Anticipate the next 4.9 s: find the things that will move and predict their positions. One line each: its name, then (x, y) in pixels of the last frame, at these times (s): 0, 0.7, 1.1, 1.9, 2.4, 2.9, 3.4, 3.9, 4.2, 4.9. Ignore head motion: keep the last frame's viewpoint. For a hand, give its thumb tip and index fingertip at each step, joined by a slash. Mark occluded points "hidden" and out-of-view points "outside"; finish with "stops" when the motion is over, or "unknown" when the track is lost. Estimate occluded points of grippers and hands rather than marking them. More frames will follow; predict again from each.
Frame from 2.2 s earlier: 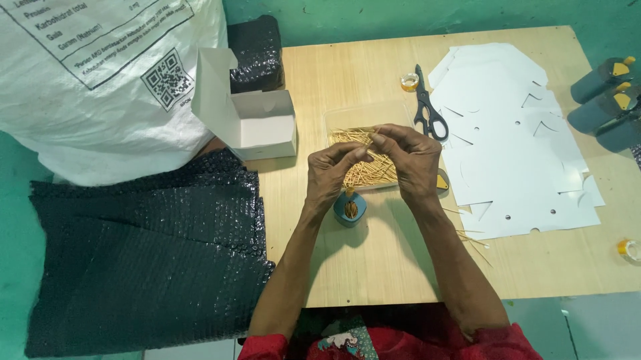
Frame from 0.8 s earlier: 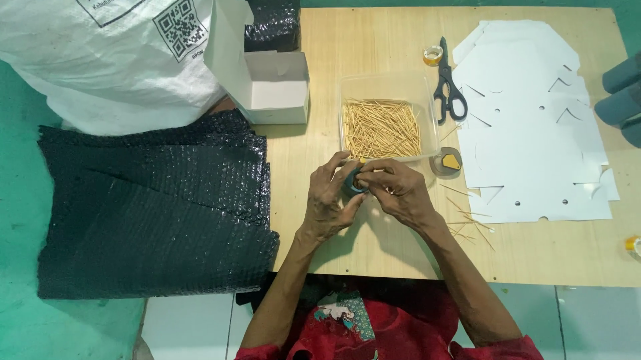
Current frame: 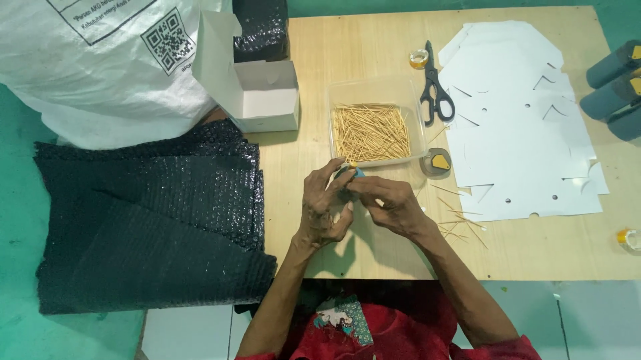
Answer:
small bunch of toothpicks: hidden hidden hidden (386, 111) (376, 126) (361, 112) (362, 116) (367, 119) (357, 110) (357, 113)
left hand: (350, 206)/(355, 173) (345, 154)/(357, 136) (356, 109)/(367, 94) (376, 127)/(379, 114) (372, 126)/(375, 118) (361, 114)/(360, 109) (362, 115)/(362, 111) (367, 120)/(368, 116) (359, 114)/(360, 111) (358, 113)/(357, 112)
right hand: (356, 190)/(345, 187) (350, 183)/(349, 174) (395, 137)/(391, 135) (392, 107)/(393, 103) (389, 100)/(388, 99) (381, 129)/(377, 130) (381, 108)/(384, 103) (383, 101)/(385, 98) (374, 135)/(371, 136) (378, 114)/(372, 108)

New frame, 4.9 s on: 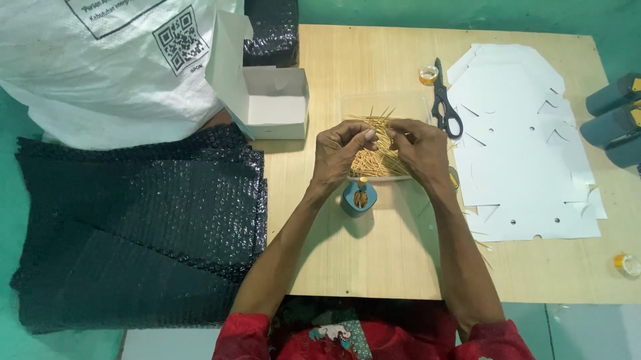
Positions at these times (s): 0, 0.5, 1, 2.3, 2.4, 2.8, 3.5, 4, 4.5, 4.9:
small bunch of toothpicks: (374, 130) (378, 131) (382, 129) (363, 197) (362, 198) (360, 201) (360, 201) hidden hidden hidden
left hand: (375, 130)/(374, 129) (376, 132)/(376, 128) (379, 134)/(381, 127) (370, 152)/(378, 145) (366, 142)/(376, 134) (369, 132)/(374, 121) (373, 130)/(381, 124) (381, 187)/(383, 180) (372, 178)/(380, 172) (364, 142)/(375, 138)
right hand: (391, 131)/(386, 125) (400, 121)/(401, 115) (387, 125)/(393, 114) (367, 195)/(365, 189) (367, 195)/(365, 192) (363, 202)/(362, 196) (367, 205)/(363, 203) (361, 210)/(368, 212) (361, 216)/(364, 206) (395, 157)/(389, 154)

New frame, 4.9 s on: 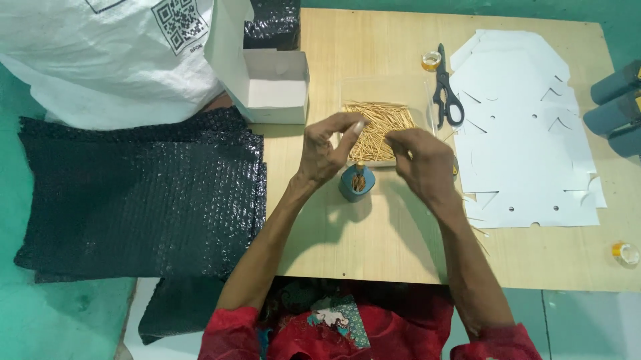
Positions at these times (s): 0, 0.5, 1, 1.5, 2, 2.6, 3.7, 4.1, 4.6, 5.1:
small bunch of toothpicks: hidden hidden hidden (397, 114) (394, 113) (401, 112) (356, 107) (366, 108) (359, 109) (369, 105)
left hand: (360, 123)/(371, 118) (372, 119)/(377, 116) (369, 116)/(367, 119) (371, 124)/(373, 116) (379, 137)/(378, 123) (385, 136)/(381, 116) (360, 112)/(360, 106) (368, 114)/(369, 110) (362, 114)/(361, 112) (371, 114)/(370, 110)
right hand: (392, 139)/(387, 136) (385, 142)/(383, 138) (378, 128)/(374, 122) (394, 122)/(392, 119) (388, 122)/(389, 110) (405, 110)/(405, 102) (387, 114)/(383, 111) (388, 108)/(386, 103) (373, 111)/(372, 111) (377, 107)/(378, 99)

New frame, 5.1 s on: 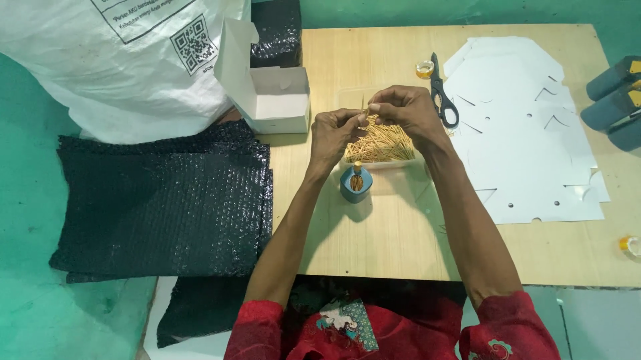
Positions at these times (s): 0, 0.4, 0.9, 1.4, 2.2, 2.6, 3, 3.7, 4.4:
small bunch of toothpicks: (363, 107) (356, 106) (365, 106) (370, 113) (357, 176) (355, 183) hidden hidden hidden
left hand: (364, 115)/(365, 112) (356, 115)/(354, 113) (369, 114)/(364, 114) (374, 120)/(373, 113) (348, 152)/(346, 147) (353, 158)/(349, 156) (357, 161)/(351, 157) (331, 133)/(335, 124) (340, 132)/(346, 124)
right hand: (369, 108)/(371, 101) (371, 122)/(366, 123) (375, 103)/(377, 95) (364, 108)/(365, 93) (363, 170)/(362, 163) (356, 184)/(354, 171) (353, 205)/(351, 184) (351, 147)/(356, 143) (390, 138)/(389, 136)

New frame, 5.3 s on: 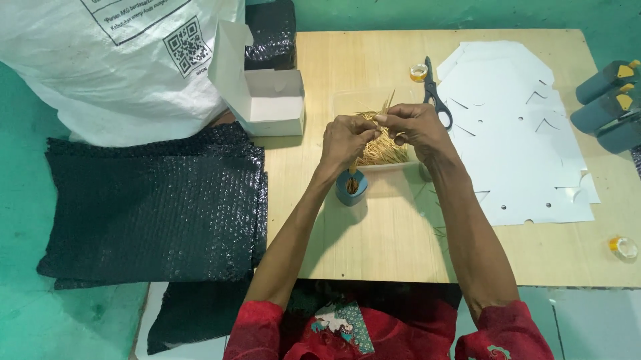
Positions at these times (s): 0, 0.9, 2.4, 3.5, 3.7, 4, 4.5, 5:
small bunch of toothpicks: (384, 112) (381, 108) (344, 111) (368, 119) (374, 119) (368, 117) (366, 114) (363, 110)
left hand: (376, 131)/(379, 124) (380, 121)/(378, 116) (347, 106)/(346, 107) (372, 122)/(372, 120) (375, 123)/(376, 119) (374, 120)/(376, 115) (366, 122)/(369, 118) (364, 116)/(366, 112)
right hand: (376, 118)/(383, 122) (392, 110)/(392, 105) (380, 130)/(373, 129) (374, 108)/(376, 108) (372, 109)/(376, 110) (372, 111)/(374, 112) (371, 138)/(371, 136) (388, 116)/(383, 113)

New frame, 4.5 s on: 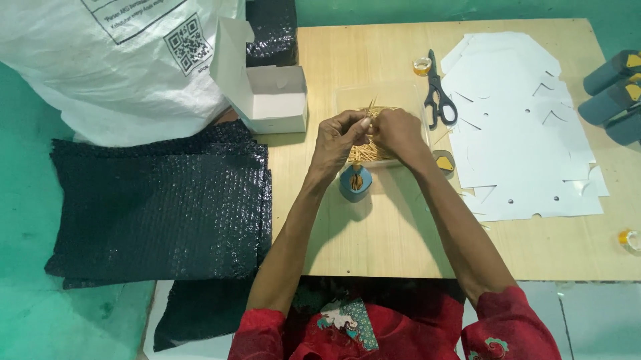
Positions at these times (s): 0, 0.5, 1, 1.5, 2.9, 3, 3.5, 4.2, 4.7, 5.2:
small bunch of toothpicks: (370, 111) (367, 107) (367, 108) (370, 107) (356, 179) (356, 181) hidden hidden hidden hidden
left hand: (371, 119)/(373, 115) (368, 113)/(370, 109) (369, 116)/(370, 114) (375, 118)/(376, 109) (350, 145)/(343, 141) (354, 147)/(349, 143) (354, 149)/(354, 147) (357, 134)/(360, 133) (367, 126)/(371, 121) (376, 127)/(377, 120)
right hand: (375, 135)/(375, 133) (392, 113)/(387, 110) (390, 103)/(389, 94) (373, 100)/(372, 99) (361, 171)/(358, 167) (357, 177)/(354, 175) (349, 196)/(352, 176) (364, 179)/(364, 177) (383, 130)/(384, 137) (384, 106)/(380, 113)

